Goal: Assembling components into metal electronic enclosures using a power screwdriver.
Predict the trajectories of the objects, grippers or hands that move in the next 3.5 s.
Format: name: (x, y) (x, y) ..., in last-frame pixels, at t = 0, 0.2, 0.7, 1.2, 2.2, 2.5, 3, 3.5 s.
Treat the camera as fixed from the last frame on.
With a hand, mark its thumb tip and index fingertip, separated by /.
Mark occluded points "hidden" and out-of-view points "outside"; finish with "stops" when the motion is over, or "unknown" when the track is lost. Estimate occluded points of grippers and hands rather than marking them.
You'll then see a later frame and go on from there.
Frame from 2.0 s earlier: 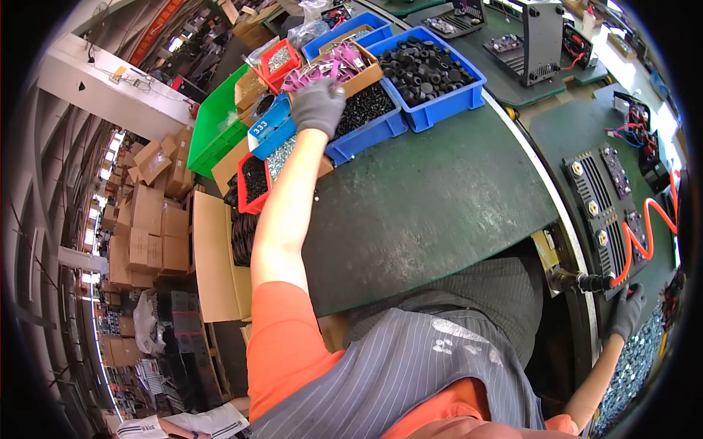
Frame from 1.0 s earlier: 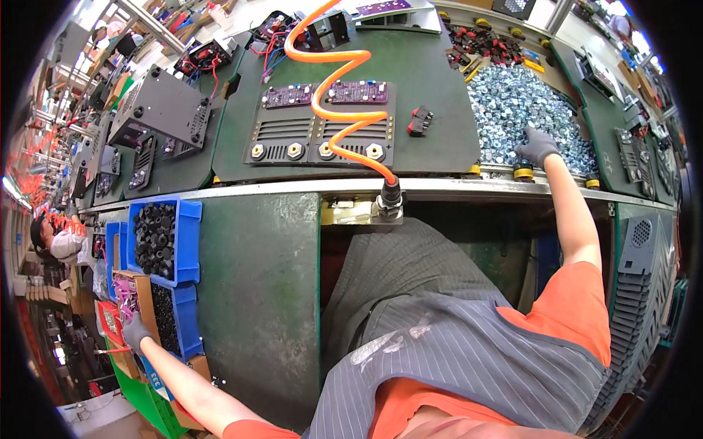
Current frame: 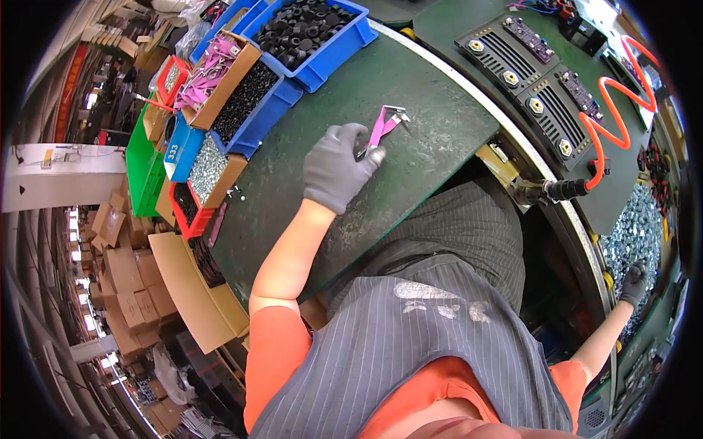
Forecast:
hex key with pink tag: (378, 127) (379, 127) (447, 64) hidden hidden (507, 49) stops
hex key with pink tag: (388, 126) (388, 134) (384, 139) (384, 139) (384, 139) (384, 139) (394, 126) (560, 103)
left hand: (379, 148)/(359, 130) (372, 145)/(360, 137) (424, 60)/(416, 56) (514, 48)/(502, 45) (511, 41)/(500, 32) (387, 99)/(376, 78) (377, 132)/(369, 125) (561, 110)/(554, 98)
right hand: (642, 266)/(644, 257) (657, 230)/(654, 215) (570, 92)/(563, 81) (523, 82)/(510, 66) (507, 74)/(510, 66) (508, 68)/(518, 68) (594, 119)/(585, 95) (597, 155)/(595, 136)

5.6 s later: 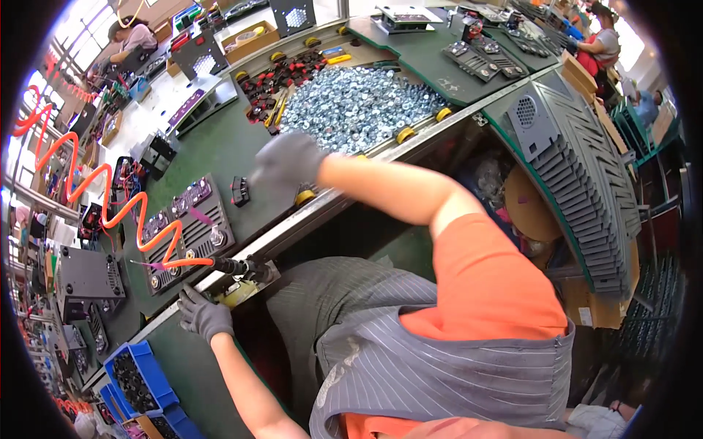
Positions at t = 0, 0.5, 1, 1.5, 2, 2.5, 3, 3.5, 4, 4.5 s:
gray vented metal enclosure: (535, 126) (529, 117) (520, 99) (389, 43) outside (263, 423) (262, 417) (259, 410) stops
gray vented metal enclosure: (529, 123) (526, 115) (518, 100) (391, 35) (240, 433) (217, 360) (219, 386) (212, 378) stops
left hand: (218, 303)/(184, 284) (214, 311)/(184, 289) (217, 313)/(185, 291) (220, 289)/(185, 281) (231, 434)/(219, 417) (291, 438)/(279, 432) (307, 402)/(283, 404) (290, 409)/(274, 404) stops
right hand: (268, 173)/(280, 166) (533, 95)/(539, 85) (521, 82)/(531, 78) (461, 69)/(460, 47) (304, 389)/(276, 361) (223, 304)/(224, 299) (218, 353)/(205, 337) (142, 382)/(124, 355) (145, 383)/(129, 363) (145, 381)/(132, 368)

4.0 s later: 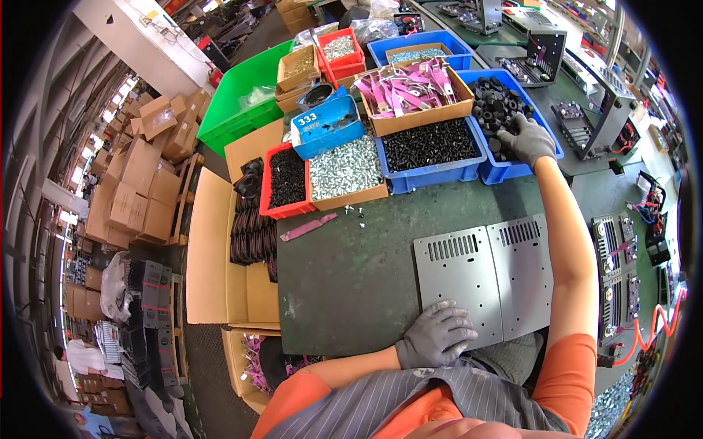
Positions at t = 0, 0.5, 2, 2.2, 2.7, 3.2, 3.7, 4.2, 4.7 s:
handful of black rubber feet: (511, 134) (512, 139) (497, 267) (488, 264) stops
left hand: (463, 344)/(473, 334) (463, 344)/(473, 334) (479, 293)/(483, 250) (472, 284)/(477, 269) (466, 282)/(473, 254) (436, 250)/(442, 233) (357, 158)/(349, 148) (362, 146)/(358, 142) (324, 132)/(326, 129)
right hand: (500, 133)/(517, 118) (505, 137)/(515, 122) (496, 293)/(515, 243) (509, 296)/(531, 257) (514, 286)/(520, 270) (532, 138)/(531, 134) (543, 311)/(530, 310) (528, 320)/(527, 308) (572, 346)/(582, 331)

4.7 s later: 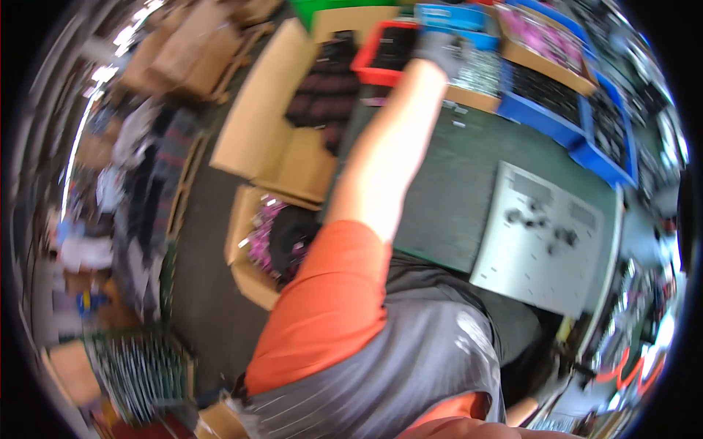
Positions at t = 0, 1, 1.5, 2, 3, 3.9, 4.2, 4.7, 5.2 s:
pneumatic screwdriver: (562, 368) (605, 306) (611, 298) (623, 233) (585, 136) (613, 307) (621, 306) (648, 264) (650, 188)
round black rubber foot: (513, 216) (513, 216) (512, 217) (507, 180) (506, 177) (512, 179) stops
round black rubber foot: hidden (536, 205) (536, 205) (536, 205) (536, 205) (536, 205) (536, 205) (532, 187) (549, 197)
handful of silver screws: (456, 49) (498, 262) (494, 220) hidden hidden (506, 258) (515, 227) (510, 217) (506, 207)
left hand: (452, 30)/(455, 28) (514, 237)/(525, 248) (515, 235)/(520, 224) (508, 191)/(511, 171) (505, 173)/(502, 164) (532, 228)/(522, 256) (543, 235)/(534, 231) (535, 194)/(534, 177) (546, 203)/(546, 189)
right hand: (557, 356)/(569, 349) (601, 313)/(621, 307) (621, 309)/(638, 278) (614, 231)/(627, 196) (527, 121)/(531, 100) (611, 326)/(641, 299) (623, 318)/(645, 290) (632, 250)/(646, 235) (593, 164)/(602, 152)

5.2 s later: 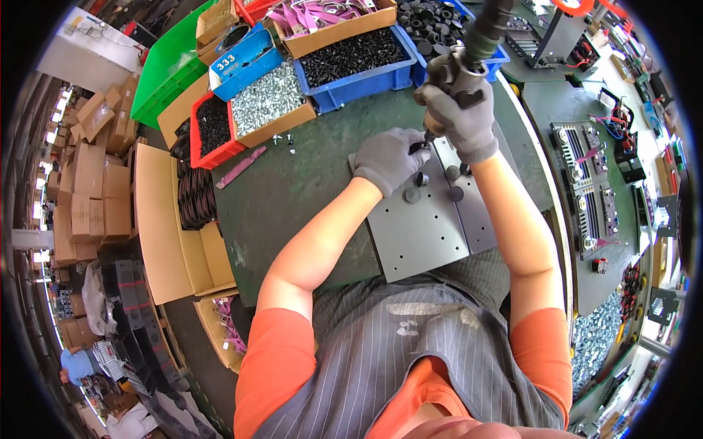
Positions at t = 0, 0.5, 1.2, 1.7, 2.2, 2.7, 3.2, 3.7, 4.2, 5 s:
pneumatic screwdriver: (459, 79) (438, 74) (562, 216) (571, 204) (568, 172) (496, 92) (519, 93) (519, 107) (515, 108) (470, 72)
round black rubber foot: (453, 173) (453, 173) (453, 173) (453, 173) (444, 144) (440, 137) (443, 141) stops
handful of silver screws: (378, 192) (372, 186) (418, 227) (435, 216) hidden hidden hidden hidden hidden (380, 159)
left hand: (423, 153)/(417, 140) (374, 165)/(387, 159) (421, 194)/(439, 192) (458, 191)/(469, 196) (445, 147)/(435, 138) (448, 146)/(435, 136) (447, 148)/(439, 135) (447, 148)/(440, 134) (448, 149)/(441, 134) (385, 135)/(394, 125)
right hand: (427, 89)/(432, 68) (410, 82)/(415, 63) (574, 225)/(591, 177) (599, 207)/(600, 169) (582, 166)/(585, 136) (476, 82)/(482, 65) (502, 81)/(504, 59) (509, 93)/(514, 75) (503, 95)/(508, 72) (449, 76)/(446, 57)

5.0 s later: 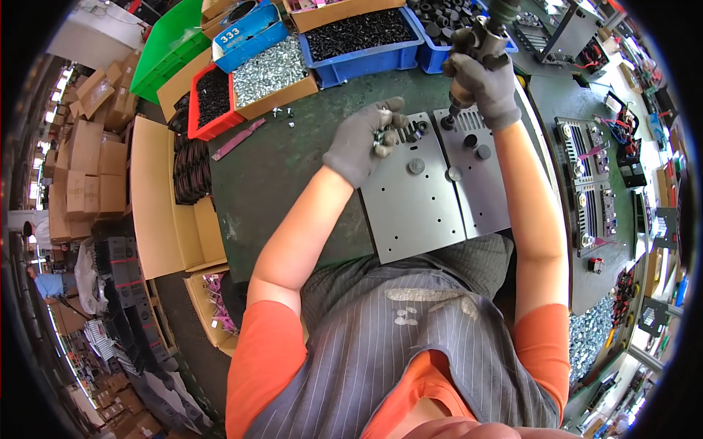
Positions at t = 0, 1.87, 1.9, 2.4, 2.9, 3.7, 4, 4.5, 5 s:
pneumatic screwdriver: (478, 55) (584, 106) (580, 101) (538, 66) (583, 119) (584, 255) (593, 240) (609, 258) (595, 208)
round black rubber foot: (470, 140) (494, 115) stops
round black rubber foot: (483, 151) (483, 151) (483, 151) (483, 151) (483, 151) (483, 151) (483, 149) (504, 192) (522, 208)
handful of silver screws: (381, 136) hidden hidden (447, 94) (418, 177) (453, 228) hidden hidden hidden
left hand: (387, 112)/(397, 103) (495, 119)/(490, 110) (495, 120)/(491, 111) (459, 75)/(467, 75) (425, 150)/(437, 138) (466, 203)/(482, 207) (479, 162)/(477, 144) (508, 197)/(504, 183) (525, 215)/(519, 203)
right hand: (456, 57)/(454, 39) (576, 93)/(581, 77) (571, 88)/(576, 72) (516, 60)/(518, 50) (581, 107)/(583, 74) (595, 274)/(611, 235) (612, 252)/(624, 219) (615, 259)/(630, 233) (578, 199)/(590, 177)

